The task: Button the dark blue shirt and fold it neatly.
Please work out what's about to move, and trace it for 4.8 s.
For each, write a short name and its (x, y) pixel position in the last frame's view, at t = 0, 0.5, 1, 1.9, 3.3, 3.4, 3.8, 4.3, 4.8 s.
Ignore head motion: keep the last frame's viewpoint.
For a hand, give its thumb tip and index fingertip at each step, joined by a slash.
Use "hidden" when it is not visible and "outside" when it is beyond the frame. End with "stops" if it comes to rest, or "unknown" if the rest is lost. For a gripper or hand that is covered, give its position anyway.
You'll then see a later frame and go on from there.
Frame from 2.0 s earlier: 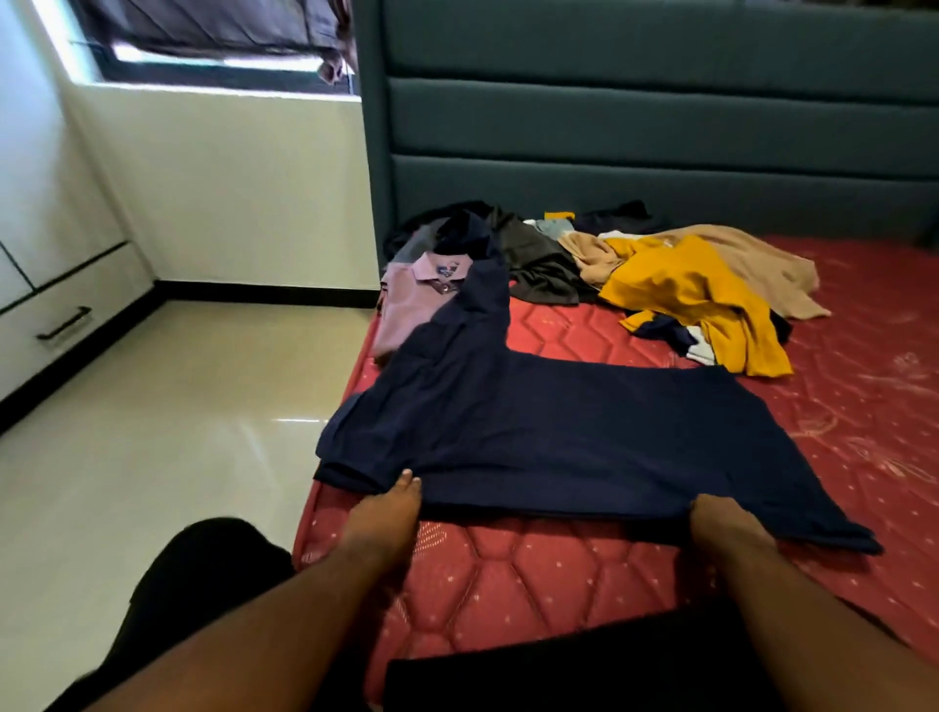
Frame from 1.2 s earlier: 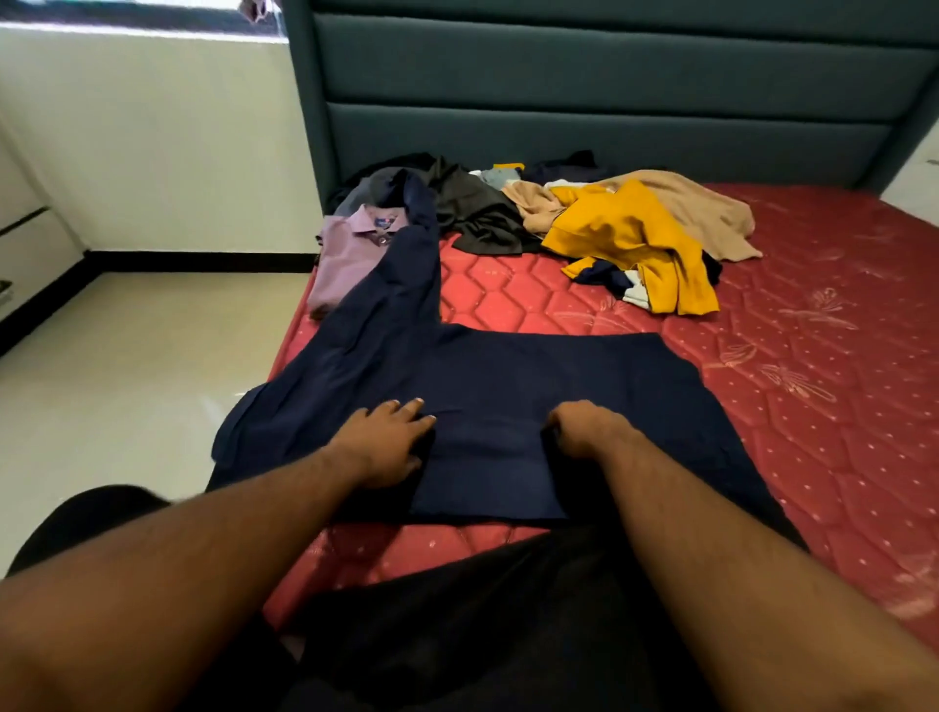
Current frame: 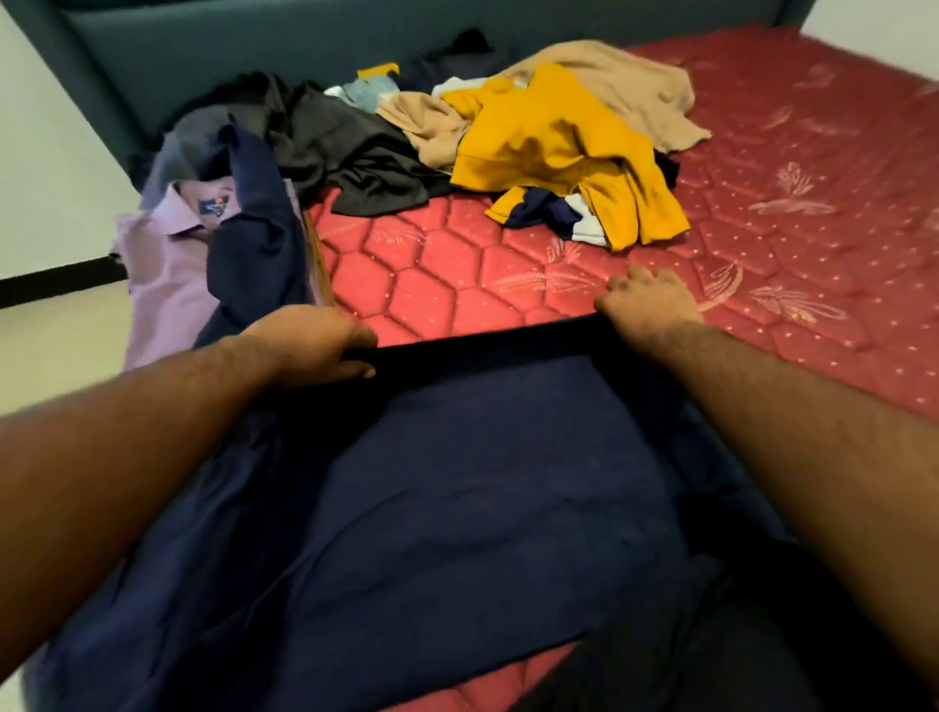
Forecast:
dark blue button-up shirt: (448, 499) (446, 533) (434, 543) (361, 566) (358, 595) (358, 624) (386, 626) (409, 601) (457, 545)
left hand: (371, 370)/(355, 353) (389, 486)/(381, 470) (306, 487)/(290, 425) (145, 557)/(152, 539) (191, 606)/(165, 576) (173, 659)/(184, 640) (145, 687)/(162, 692) (171, 602)/(175, 607) (401, 511)/(397, 519)
right hand: (620, 307)/(602, 298) (697, 414)/(675, 406) (665, 436)/(656, 384) (301, 473)/(305, 424) (439, 483)/(419, 448) (534, 675)/(483, 629) (518, 690)/(476, 605) (569, 600)/(557, 576) (563, 542)/(576, 521)

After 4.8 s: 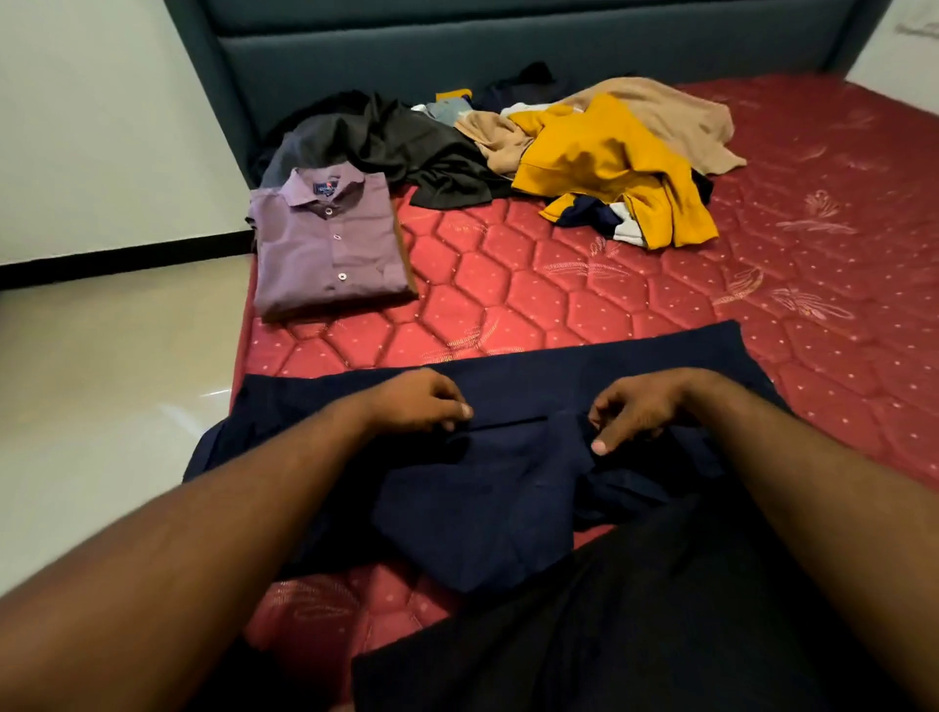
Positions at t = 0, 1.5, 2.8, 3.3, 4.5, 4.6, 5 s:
dark blue button-up shirt: (506, 448) (548, 451) (495, 447) (480, 452) (481, 460) (479, 458) (502, 445)
left hand: (465, 416)/(461, 424) (615, 355)/(612, 352) (396, 392)/(367, 387) (353, 410)/(324, 409) (401, 414)/(396, 374) (394, 415)/(390, 373) (483, 411)/(452, 366)
right hand: (591, 453)/(603, 439) (717, 364)/(726, 359) (625, 357)/(622, 347) (552, 374)/(540, 360) (437, 424)/(439, 378) (447, 414)/(454, 369) (550, 396)/(561, 348)

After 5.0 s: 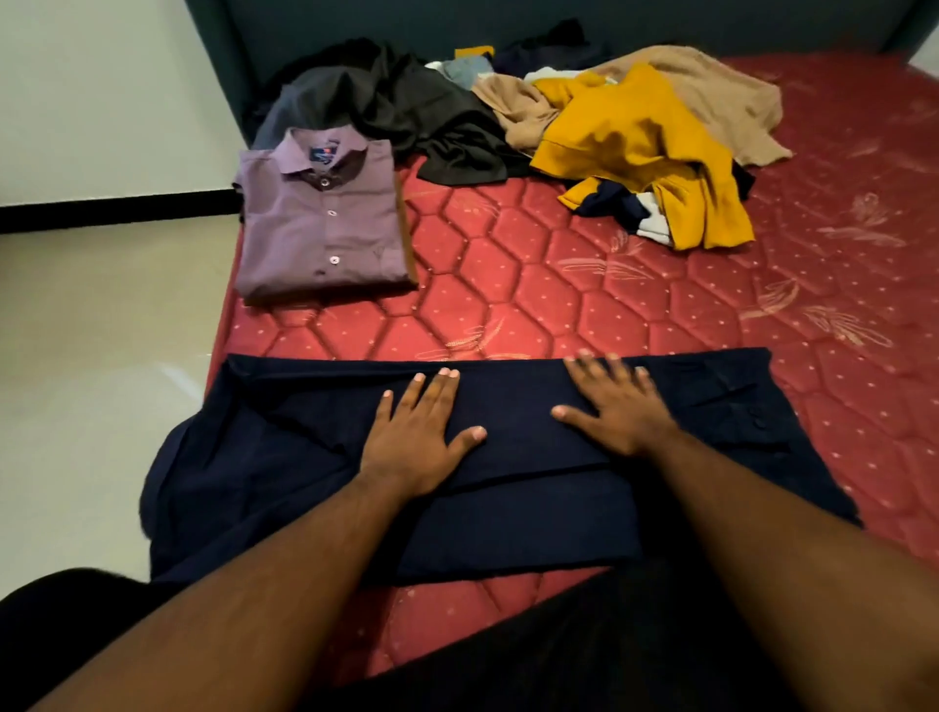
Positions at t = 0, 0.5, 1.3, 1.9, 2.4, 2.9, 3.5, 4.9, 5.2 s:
dark blue button-up shirt: (499, 462) (461, 454) (497, 441) (476, 435) (469, 440) (474, 424) (430, 450) (398, 469) (401, 469)
left hand: (481, 427)/(450, 371) (613, 434)/(588, 371) (779, 424)/(729, 360) (689, 386)/(689, 366) (676, 404)/(612, 337) (660, 390)/(653, 366) (371, 385)/(390, 406) (373, 429)/(327, 386) (395, 414)/(363, 370)
right hand: (555, 413)/(572, 357) (693, 386)/(725, 333) (767, 364)/(777, 350) (814, 400)/(802, 377) (704, 405)/(714, 411) (733, 376)/(749, 366) (372, 454)/(377, 421) (427, 392)/(441, 353) (406, 406)/(414, 363)

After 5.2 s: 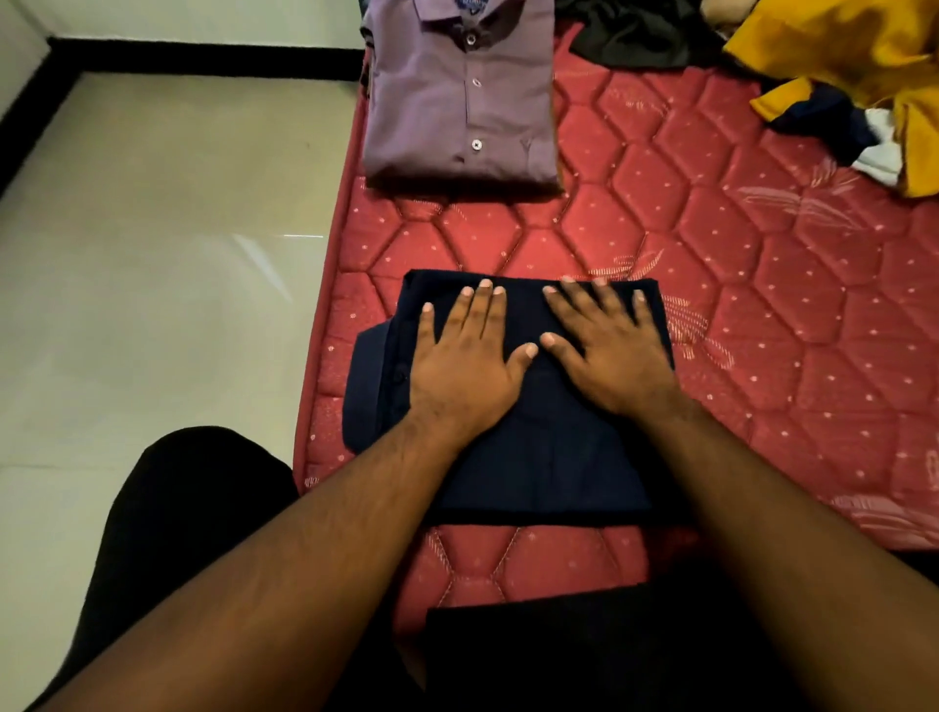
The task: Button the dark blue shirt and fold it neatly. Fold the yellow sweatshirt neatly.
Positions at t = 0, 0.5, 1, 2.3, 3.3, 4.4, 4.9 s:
dark blue button-up shirt: (521, 404) (522, 392) (528, 402) (524, 384) (466, 99) (453, 84) (453, 84)
yellow, white and navy hooded sweatshirt: (858, 66) (858, 66) (858, 66) (858, 66) (858, 66) (844, 106) (598, 354)
left hand: (526, 343)/(493, 285) (473, 432)/(450, 359) (425, 474)/(413, 472) (434, 300)/(453, 324) (415, 10)/outside (754, 201)/(810, 143) (483, 452)/(515, 424)
right hand: (543, 337)/(549, 288) (561, 444)/(571, 372) (421, 527)/(436, 428) (619, 330)/(608, 352) (518, 76)/(536, 62) (798, 211)/(792, 226) (579, 464)/(574, 476)

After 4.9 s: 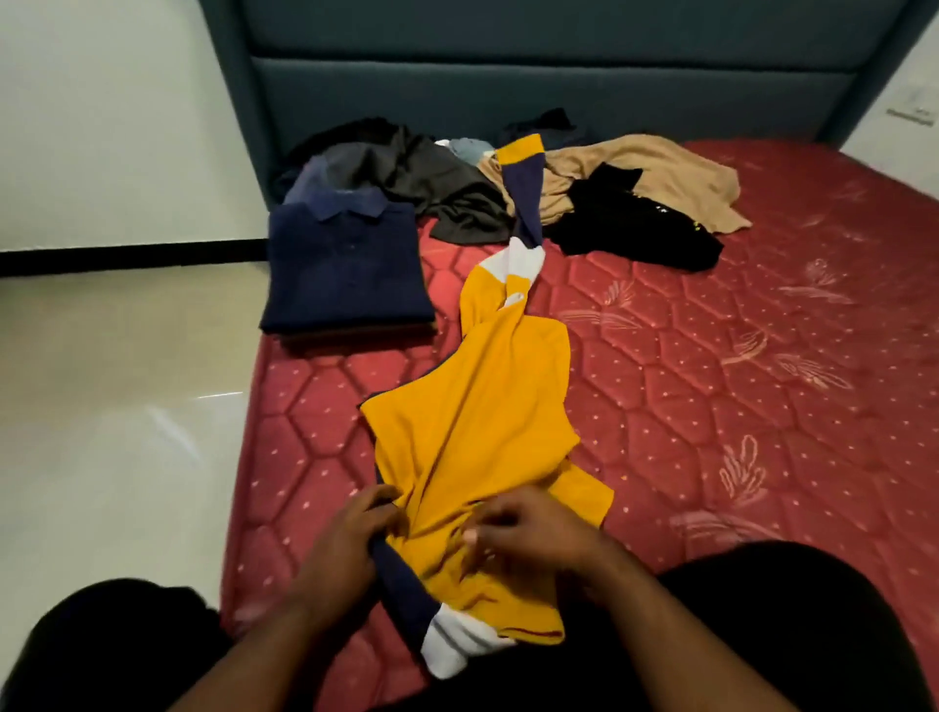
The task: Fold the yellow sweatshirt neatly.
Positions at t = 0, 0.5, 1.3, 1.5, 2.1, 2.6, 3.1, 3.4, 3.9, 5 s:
yellow, white and navy hooded sweatshirt: (477, 448) (444, 520) (426, 521) (438, 531) (413, 526) (537, 282) (505, 384) (504, 388) (506, 364) (502, 201)
left hand: (391, 548)/(413, 516) (258, 588)/(313, 596) (268, 482)/(245, 446) (403, 417)/(436, 398) (375, 420)/(361, 366) (419, 66)/(408, 30) (398, 501)/(398, 498) (400, 511)/(404, 483) (419, 431)/(395, 426) (455, 237)/(435, 216)
right hand: (462, 533)/(463, 547) (504, 528)/(497, 531) (484, 492)/(500, 444) (502, 483)/(534, 461) (453, 504)/(455, 500) (723, 1)/outside (567, 501)/(553, 491) (561, 491)/(544, 477) (585, 426)/(614, 428) (552, 186)/(565, 145)

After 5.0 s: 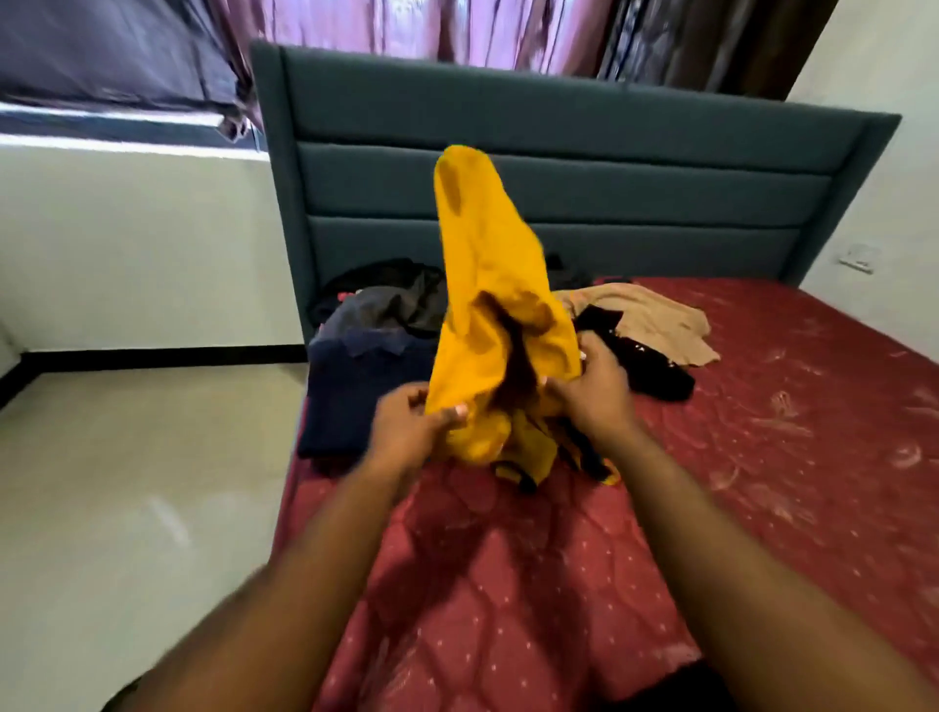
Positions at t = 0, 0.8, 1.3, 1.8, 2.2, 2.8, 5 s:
yellow, white and navy hooded sweatshirt: (506, 345) (464, 505) (479, 495) (488, 504) (467, 438) (435, 250) (303, 96)
left hand: (470, 415)/(456, 397) (433, 558)/(478, 554) (446, 540)/(460, 522) (375, 498)/(387, 483) (345, 345)/(337, 311) outside unknown
right hand: (541, 382)/(549, 359) (484, 605)/(485, 574) (544, 558)/(531, 547) (538, 548)/(534, 548) (568, 437)/(562, 432) (567, 233)/(557, 233) (434, 132)/(474, 91)

